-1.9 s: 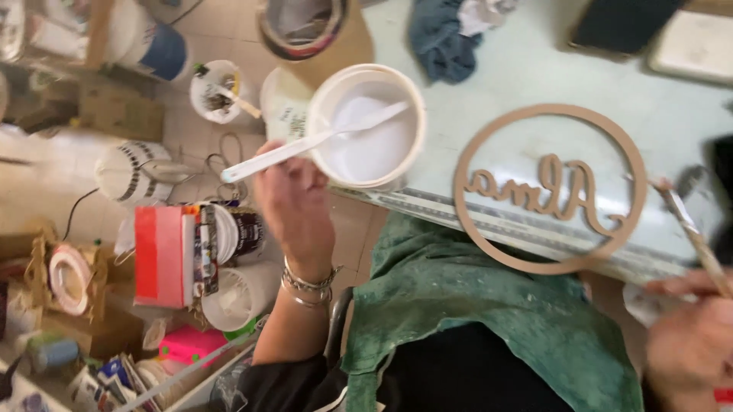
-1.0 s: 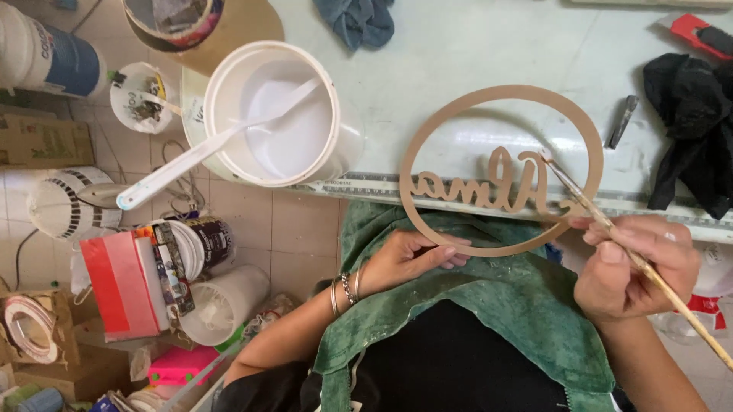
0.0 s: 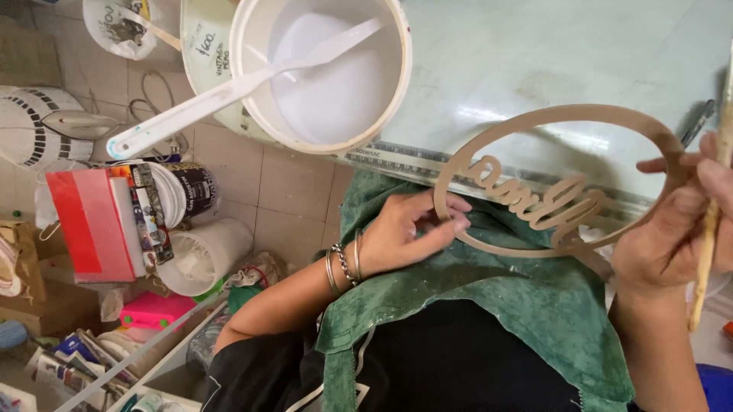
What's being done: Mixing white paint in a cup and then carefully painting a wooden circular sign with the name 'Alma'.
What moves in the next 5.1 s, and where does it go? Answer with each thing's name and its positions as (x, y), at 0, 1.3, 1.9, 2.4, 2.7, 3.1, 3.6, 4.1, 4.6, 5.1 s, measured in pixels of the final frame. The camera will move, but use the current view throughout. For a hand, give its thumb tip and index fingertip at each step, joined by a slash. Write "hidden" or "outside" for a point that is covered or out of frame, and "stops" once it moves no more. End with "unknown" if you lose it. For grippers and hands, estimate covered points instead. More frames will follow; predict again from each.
round wooden 'Alma' sign: (555, 192) (541, 205) (541, 203) (542, 202) (538, 200) stops
wooden-handled paintbrush: (716, 189) (653, 293) (648, 286) (725, 264) (647, 271) (630, 262) (657, 274) (659, 285) outside outside
left hand: (461, 226)/(464, 221) (457, 177)/(458, 172) (457, 171)/(458, 172) (458, 169)/(455, 173) (457, 169)/(454, 170) (460, 167)/(455, 171) (461, 165)/(460, 170) (464, 164)/(464, 172) stops
right hand: (694, 200)/(706, 170) (613, 241)/(596, 264) (620, 246)/(594, 273) (717, 246)/(692, 251) (612, 233)/(608, 276) (594, 227)/(593, 216) (622, 256)/(624, 281) (636, 237)/(622, 234) (726, 275)/(692, 271) outside/(714, 273)

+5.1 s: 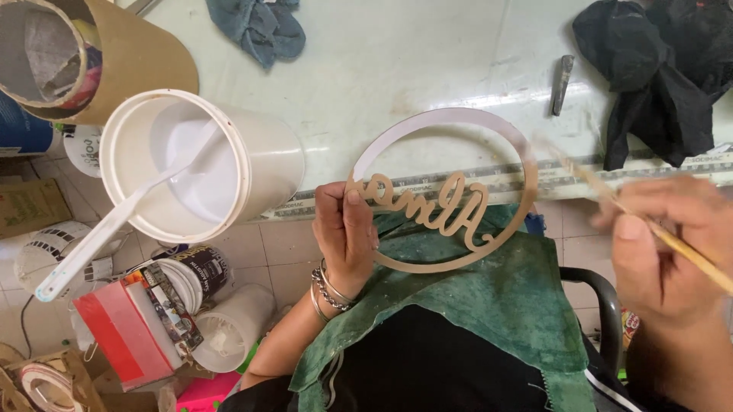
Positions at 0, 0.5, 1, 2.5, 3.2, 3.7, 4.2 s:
round wooden 'Alma' sign: (442, 197) (440, 197) (442, 196) (428, 141) (429, 132) (424, 134) (420, 136)
wooden-handled paintbrush: (644, 223) (639, 232) (638, 239) (636, 217) (634, 218) (643, 212) (588, 134)
left hand: (349, 198)/(361, 206) (349, 197)/(360, 204) (349, 197)/(360, 204) (317, 140)/(335, 147) stops
right hand: (622, 215)/(604, 219) (612, 212)/(597, 207) (618, 226)/(597, 228) (604, 189)/(592, 172) (610, 177)/(593, 196) (599, 192)/(571, 201) (545, 104)/(541, 102)

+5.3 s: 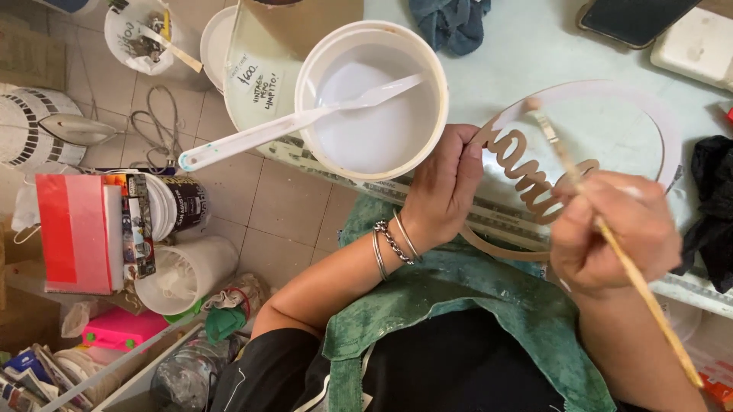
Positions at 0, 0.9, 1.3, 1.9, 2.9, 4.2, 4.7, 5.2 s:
round wooden 'Alma' sign: (561, 177) (556, 171) (554, 171) (540, 169) stops
wooden-handled paintbrush: (607, 235) (525, 122) (513, 98) (443, 99) (431, 241) hidden hidden (718, 222)
white plastic spatula: (300, 120) (300, 120) (300, 120) (298, 120) (311, 122) (248, 139) (242, 134) (258, 150)
left hand: (474, 147)/(479, 152) (467, 149)/(468, 166) (485, 158)/(459, 104) (210, 137)/(243, 119) (238, 169)/(248, 147) (185, 187)/(193, 162) (216, 167)/(216, 145) (346, 221)/(343, 215)
right hand: (588, 195)/(580, 200) (574, 138)/(538, 146) (583, 106)/(548, 128) (455, 81)/(437, 116) (431, 217)/(421, 235) (660, 219)/(605, 194) unknown

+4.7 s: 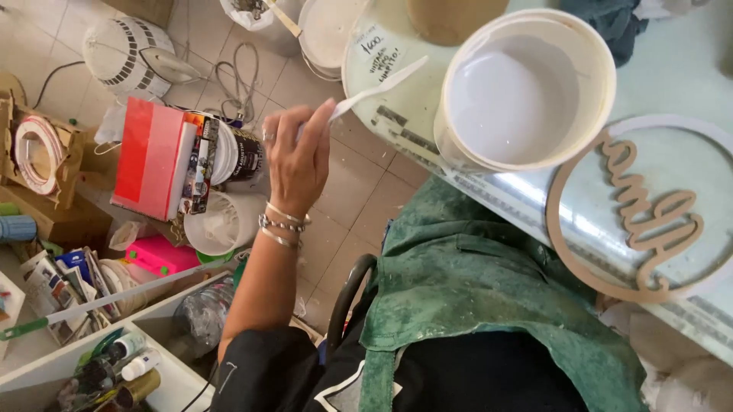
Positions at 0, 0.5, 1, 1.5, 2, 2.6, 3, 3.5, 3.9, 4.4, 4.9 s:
round wooden 'Alma' sign: (645, 212) (645, 212) (662, 210) (681, 249) (648, 184) (641, 195) (648, 203) stops
white plastic spatula: (357, 98) (374, 117) stops
left hand: (326, 124)/(334, 103) (439, 206)/(436, 200) (616, 271)/(610, 298) (604, 256)/(597, 243) (586, 236)/(562, 240) (577, 231)/(561, 229) (586, 237)/(570, 234) stops

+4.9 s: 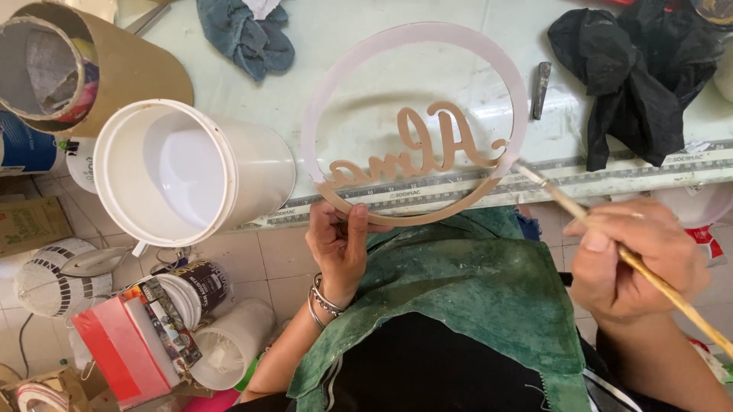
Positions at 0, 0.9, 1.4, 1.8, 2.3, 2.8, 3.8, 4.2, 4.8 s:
wooden-handled paintbrush: (624, 253) (581, 260) (585, 260) (623, 118) (611, 78) (585, 218) (608, 253) (615, 236) (608, 168)
right hand: (588, 230)/(567, 234) (552, 226)/(543, 251) (560, 232)/(556, 252) (553, 110)/(587, 161) (551, 102)/(564, 122) (558, 198)/(546, 189) (570, 227)/(566, 223) (586, 213)/(571, 222) (552, 163)/(562, 156)

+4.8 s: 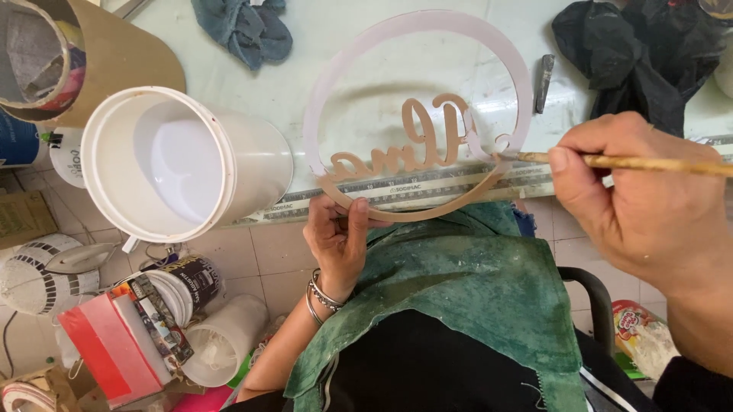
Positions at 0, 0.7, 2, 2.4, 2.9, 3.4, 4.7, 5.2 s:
round wooden 'Alma' sign: (418, 122) (419, 121) (392, 148) (364, 178) (368, 203) (425, 130) stops
wooden-handled paintbrush: (619, 162) (620, 173) (371, 83) (194, 151) (221, 189) (611, 162) (518, 228) (532, 211)
left hand: (363, 205)/(351, 211) (363, 203)/(352, 210) (348, 215)/(345, 214) (341, 222)/(334, 214) (344, 220)/(336, 213) (361, 208)/(351, 211) stops
right hand: (561, 157)/(570, 151) (598, 162)/(577, 180) (463, 124)/(413, 105) (167, 154)/(163, 147) (178, 162)/(173, 168) (649, 208)/(629, 174) (483, 178)/(474, 183) (492, 179)/(484, 186)

